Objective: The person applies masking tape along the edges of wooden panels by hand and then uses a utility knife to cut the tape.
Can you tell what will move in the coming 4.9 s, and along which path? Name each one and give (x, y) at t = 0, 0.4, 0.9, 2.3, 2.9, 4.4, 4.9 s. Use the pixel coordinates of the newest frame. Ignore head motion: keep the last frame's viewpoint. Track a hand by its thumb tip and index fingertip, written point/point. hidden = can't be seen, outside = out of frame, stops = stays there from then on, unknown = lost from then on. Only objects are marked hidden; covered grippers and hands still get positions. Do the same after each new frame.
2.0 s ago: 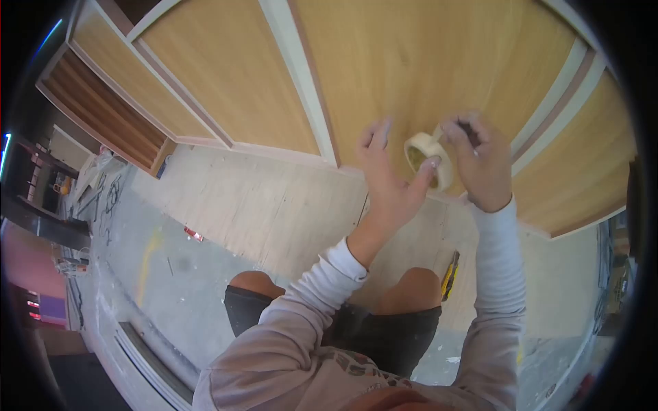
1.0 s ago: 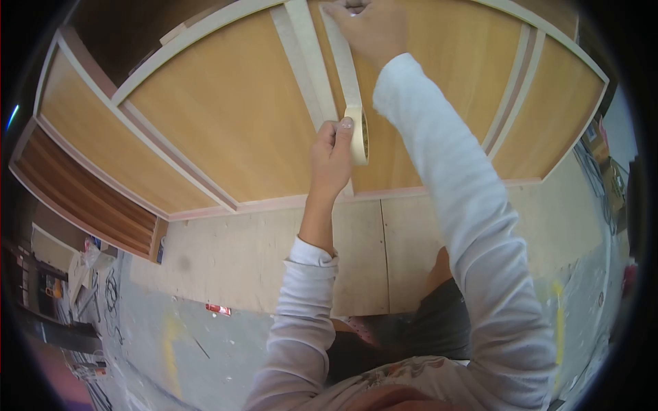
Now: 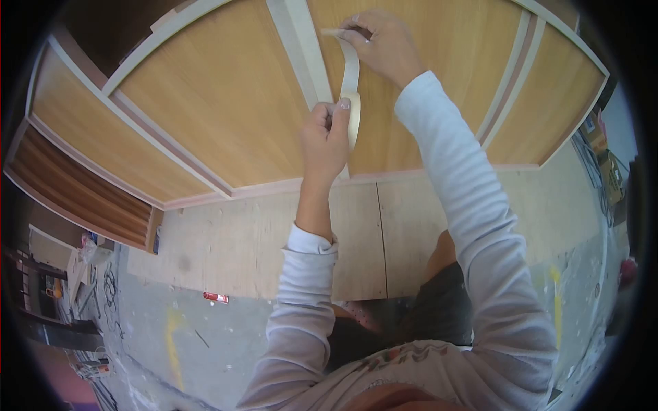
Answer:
cream masking tape roll: (352, 120) (344, 114) (343, 110) (355, 90) (358, 89) (346, 95) (333, 101)
left hand: (344, 99)/(344, 119) (336, 97)/(341, 113) (332, 94)/(340, 106) outside outside outside outside
right hand: (340, 35)/(348, 24) outside outside outside (358, 79)/(371, 62) outside (348, 83)/(359, 64)

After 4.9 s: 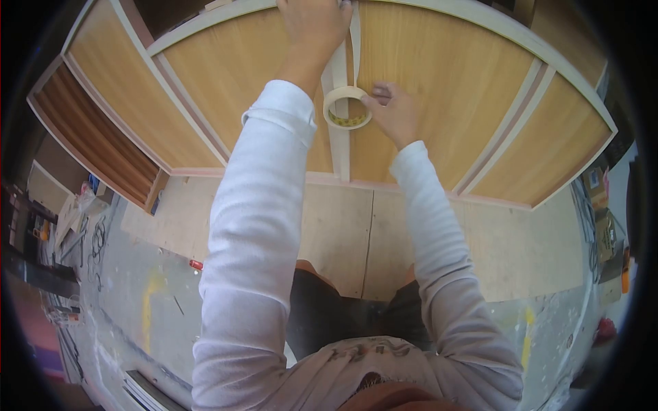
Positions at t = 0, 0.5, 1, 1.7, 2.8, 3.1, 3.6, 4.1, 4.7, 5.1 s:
cream masking tape roll: (347, 108) (347, 117) (352, 115) (360, 115) (358, 115) (358, 113) (367, 136) stops
left hand: outside (349, 49)/(326, 44) (357, 62)/(352, 67) (369, 101)/(349, 91) (363, 102)/(355, 98) (360, 103)/(352, 98) (357, 113)/(356, 113) (354, 101)/(352, 113) (354, 102)/(345, 114) (353, 98)/(340, 109)
right hand: (364, 96)/(378, 81) (352, 103)/(362, 87) (358, 12)/(370, 10) (354, 7)/(362, 11) (355, 13)/(367, 14) outside outside (354, 1)/outside outside (356, 2)/outside

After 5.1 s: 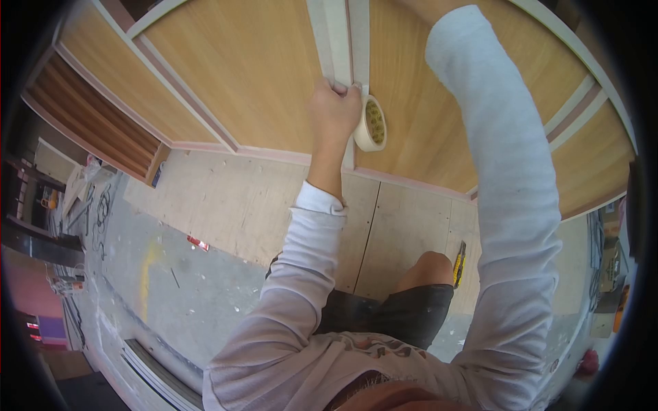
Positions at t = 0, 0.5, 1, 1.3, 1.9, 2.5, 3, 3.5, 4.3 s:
cream masking tape roll: (370, 124) (368, 122) (366, 124) (357, 119) (360, 122) (360, 152) (365, 153) (364, 145) (365, 153)
left hand: (359, 82)/(343, 93) (358, 82)/(339, 91) (360, 80)/(316, 54) (345, 63)/(347, 21) outside outside outside outside unknown
right hand: outside outside outside (366, 152)/(382, 121) (354, 150)/(365, 140) (349, 161)/(361, 155) (358, 140)/(363, 144) (359, 135)/(364, 140) (360, 141)/(365, 148)

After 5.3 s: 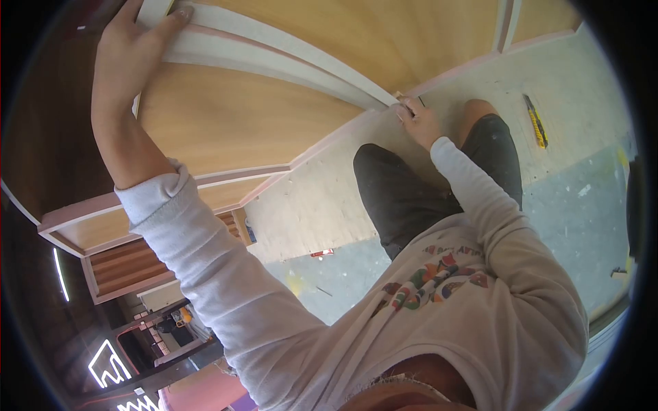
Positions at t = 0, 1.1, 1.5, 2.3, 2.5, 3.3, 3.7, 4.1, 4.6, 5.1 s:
cream masking tape roll: (402, 106) (379, 95) (378, 93) (377, 95) (378, 95) (376, 95) (377, 96) (385, 107) (385, 109) (391, 105)
right hand: (395, 107)/(398, 97) (370, 87)/(378, 88) (369, 87)/(379, 84) (370, 86)/(380, 86) (370, 85)/(379, 85) (370, 85)/(380, 86) (368, 84)/(380, 84) (365, 85)/(378, 85) (366, 83)/(379, 89) (372, 92)/(377, 88)

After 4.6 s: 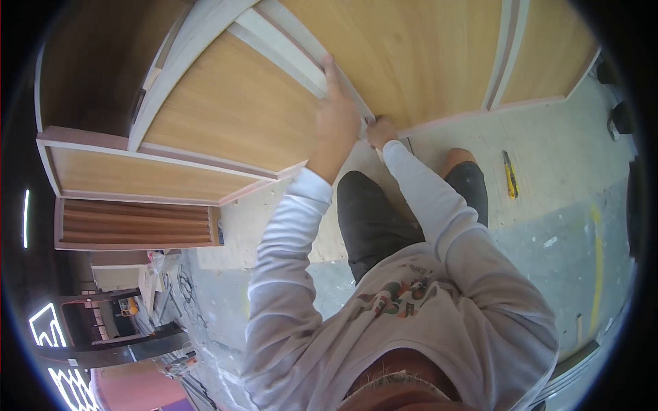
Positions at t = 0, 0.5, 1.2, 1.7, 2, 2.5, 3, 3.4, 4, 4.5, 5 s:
cream masking tape roll: (377, 141) (383, 138) (394, 160) (389, 152) (388, 153) (387, 155) (389, 154) (390, 154) (390, 148) (390, 143) (390, 156)
left hand: (346, 100)/(327, 72) (360, 130)/(358, 106) (354, 134)/(364, 111) (349, 136)/(364, 115) (362, 156)/(371, 134) (349, 198)/(347, 178) (353, 135)/(360, 108) (352, 131)/(359, 116) (355, 132)/(363, 119) (361, 138)/(368, 123) (370, 150)/(374, 137)
right hand: (367, 115)/(377, 123) (370, 122)/(375, 121) (395, 154)/(399, 145) (388, 143)/(395, 138) (378, 126)/(381, 123) (378, 127)/(380, 126) (375, 129)/(379, 127) (373, 126)/(381, 127) (378, 131)/(384, 129) (387, 130)/(397, 129) (386, 160)/(392, 150)

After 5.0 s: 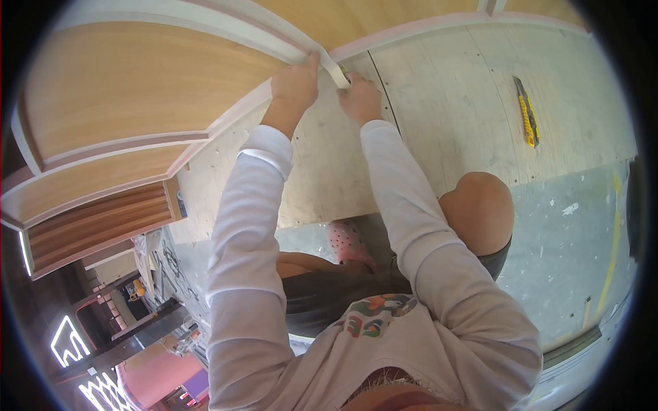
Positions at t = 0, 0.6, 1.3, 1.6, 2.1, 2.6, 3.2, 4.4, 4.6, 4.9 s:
cream masking tape roll: (347, 84) (343, 80) (353, 72) (342, 76) (339, 78) (335, 78) (335, 78) (345, 78) stops
yellow utility knife: (526, 112) (526, 112) (526, 112) (526, 112) (526, 112) (526, 112) (526, 112) (350, 59) (345, 62) (334, 58)
left hand: (307, 78)/(311, 58) (332, 84)/(323, 57) (347, 69)/(336, 65) outside unknown
right hand: (340, 88)/(347, 75) (334, 81)/(341, 65) (351, 71)/(354, 60) (356, 70)/(356, 66) (345, 70)/(345, 65) (370, 51)/(367, 46) (525, 97)/(536, 85) (370, 58)/(347, 43) (371, 54)/(340, 47) (362, 50)/(333, 47)

